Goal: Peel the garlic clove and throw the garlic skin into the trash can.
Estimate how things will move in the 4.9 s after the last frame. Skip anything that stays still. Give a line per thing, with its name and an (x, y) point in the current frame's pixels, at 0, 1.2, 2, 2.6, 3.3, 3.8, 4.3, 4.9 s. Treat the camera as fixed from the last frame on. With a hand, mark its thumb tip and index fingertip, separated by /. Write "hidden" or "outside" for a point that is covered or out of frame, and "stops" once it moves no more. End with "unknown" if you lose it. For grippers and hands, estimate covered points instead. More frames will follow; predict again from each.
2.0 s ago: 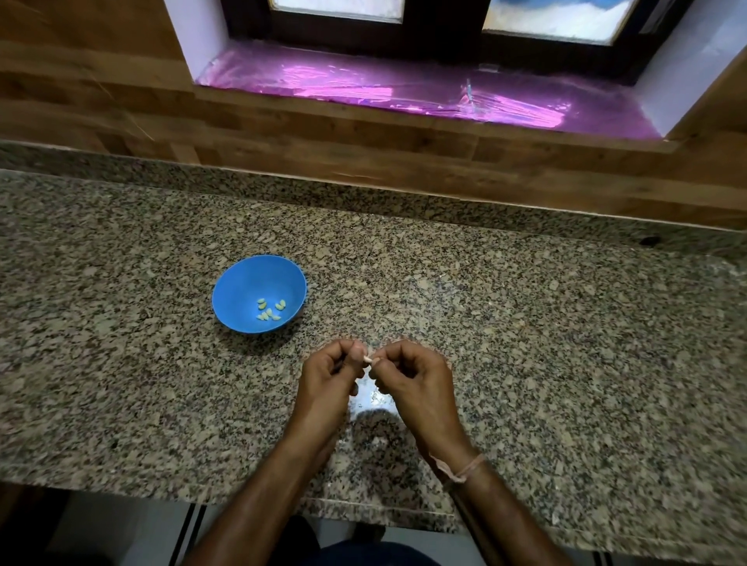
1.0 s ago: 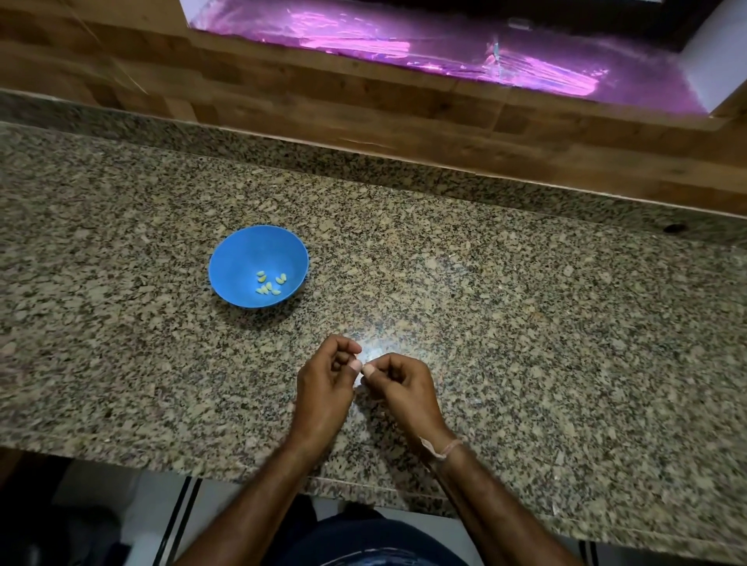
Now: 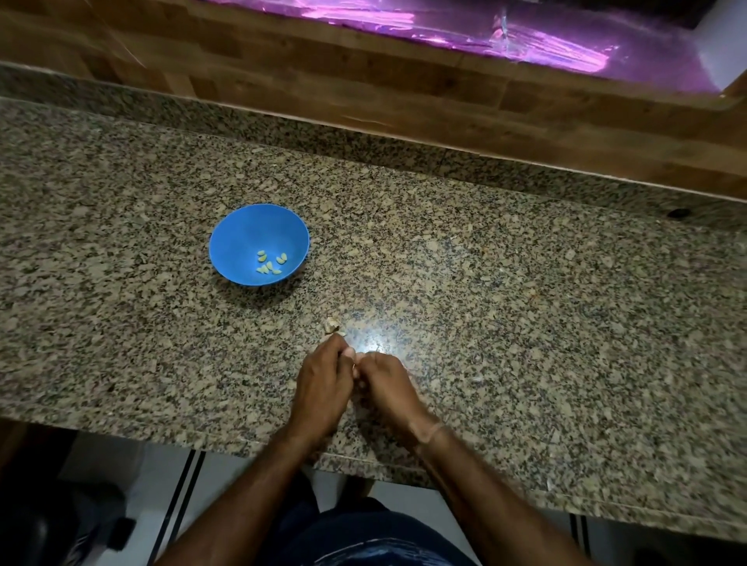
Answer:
right hand: (361, 353)/(359, 378) (353, 362)/(350, 368) (358, 345)/(356, 374) (356, 349)/(357, 368) (354, 354)/(351, 364) (358, 358)/(355, 352) stops

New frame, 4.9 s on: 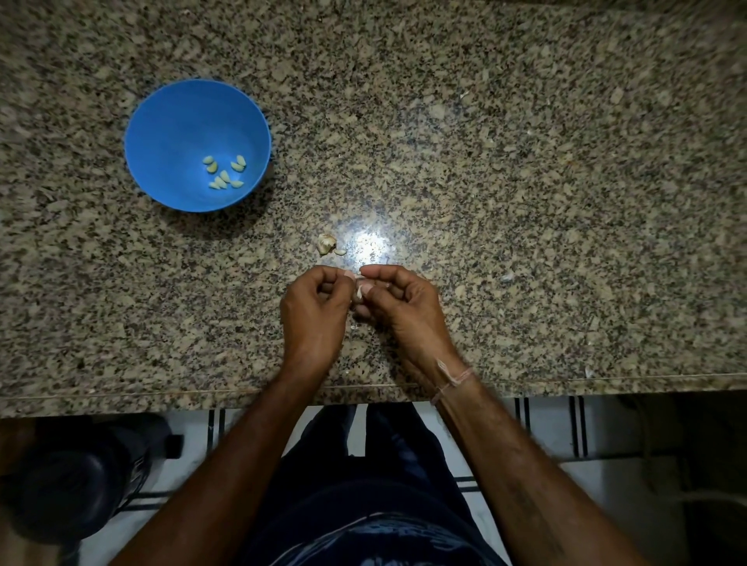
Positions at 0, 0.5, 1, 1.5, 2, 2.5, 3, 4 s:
small garlic clove: (358, 288) (368, 280) (364, 283) (365, 275) (365, 280) (368, 277) (341, 278) (310, 281)
left hand: (345, 274)/(351, 284) (362, 279)/(364, 283) (357, 281)/(356, 282) (344, 276)/(354, 256) (359, 276)/(355, 275) (351, 290)/(360, 271) (331, 280)/(334, 277) (377, 327)/(362, 305)
right hand: (365, 290)/(362, 276) (371, 284)/(372, 268) (374, 282)/(369, 278) (376, 271)/(371, 282) (373, 279)/(368, 285) (381, 276)/(376, 279) (401, 286)/(380, 270) (480, 319)/(520, 280)

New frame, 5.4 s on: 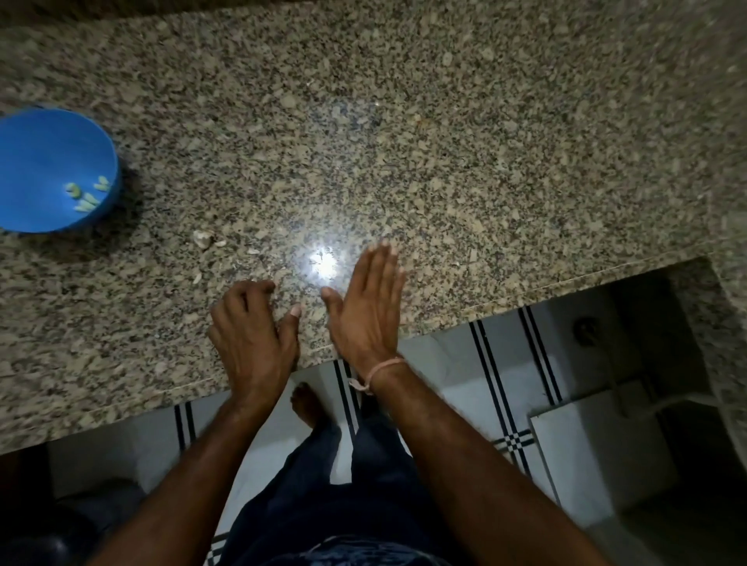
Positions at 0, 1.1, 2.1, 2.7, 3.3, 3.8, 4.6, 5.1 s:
bits of garlic skin: hidden hidden hidden hidden (233, 287) (227, 305) (227, 368) (224, 370)
left hand: (291, 310)/(266, 292) (237, 324)/(195, 316) (234, 332)/(191, 315) (233, 330)/(192, 314) (207, 322)/(202, 309) (193, 305)/(213, 301) (168, 351)/(200, 362) (170, 350)/(198, 363)
right hand: (327, 282)/(374, 249) (287, 276)/(293, 218) (253, 312)/(221, 272) (249, 307)/(226, 245) (240, 289)/(237, 292) (234, 301)/(225, 301) (251, 304)/(225, 261) (238, 292)/(224, 293)

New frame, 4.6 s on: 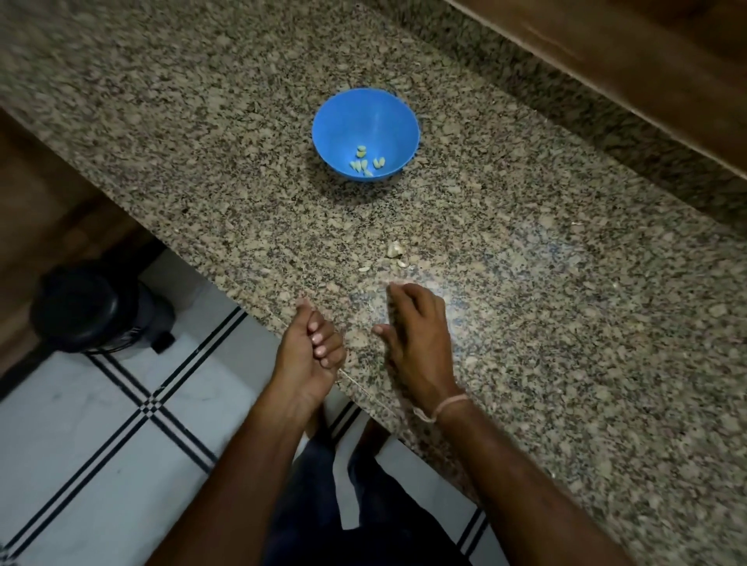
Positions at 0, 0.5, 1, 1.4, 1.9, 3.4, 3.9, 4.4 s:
bits of garlic skin: (320, 348) (317, 347) (225, 348) outside outside hidden hidden hidden
left hand: (303, 296)/(314, 328) (305, 296)/(312, 326) (219, 303)/(212, 332) outside outside (19, 291)/(50, 297) outside outside
right hand: (377, 324)/(394, 281) (377, 305)/(370, 298) (275, 302)/(265, 311) (31, 313)/(7, 318) outside (52, 299)/(70, 296) outside outside/(32, 246)

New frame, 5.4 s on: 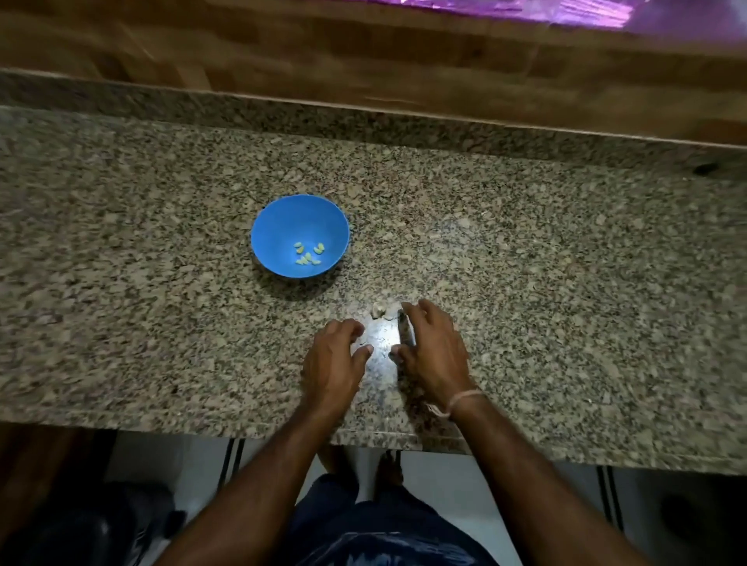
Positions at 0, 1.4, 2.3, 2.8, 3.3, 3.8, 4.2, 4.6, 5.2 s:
small garlic clove: (388, 317) (388, 317) (394, 339) (397, 343) (391, 342) (391, 355) stops
left hand: (369, 347)/(363, 334) (372, 339)/(369, 325) (390, 335)/(394, 336) (395, 342)/(399, 347) (389, 341)/(396, 346) (366, 358)/(362, 348) (367, 358)/(365, 349) (381, 345)/(381, 349) (385, 348)/(385, 351)
right hand: (394, 348)/(407, 303) (392, 330)/(394, 305) (400, 339)/(399, 332) (404, 343)/(403, 337) (398, 342)/(397, 337) (393, 350)/(397, 360) (392, 350)/(396, 361) (389, 349)/(388, 355) (391, 349)/(390, 362)

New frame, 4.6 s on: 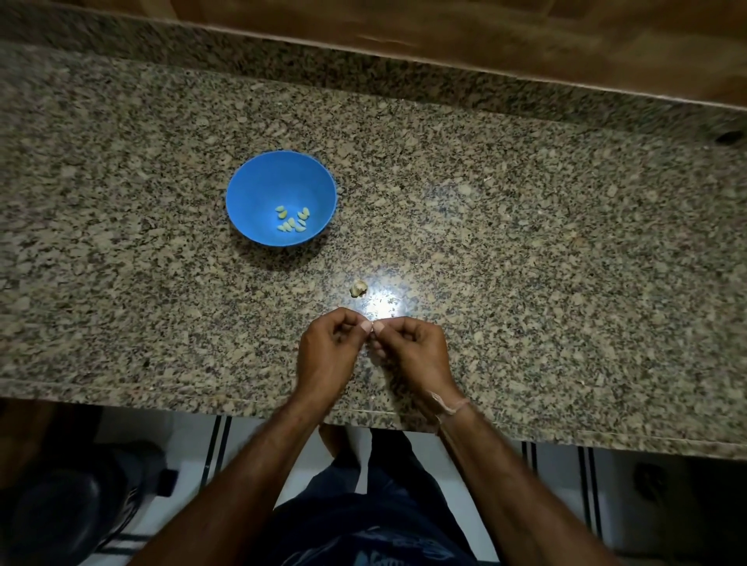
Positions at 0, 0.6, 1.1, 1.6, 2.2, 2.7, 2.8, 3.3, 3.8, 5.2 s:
right hand: (375, 326)/(374, 332) (378, 327)/(376, 340) (380, 325)/(384, 347) (376, 329)/(374, 342) (377, 328)/(375, 334) (378, 332)/(373, 340) (378, 331)/(375, 339) (376, 327)/(376, 329) (374, 322)/(373, 326) (374, 329)/(371, 323)

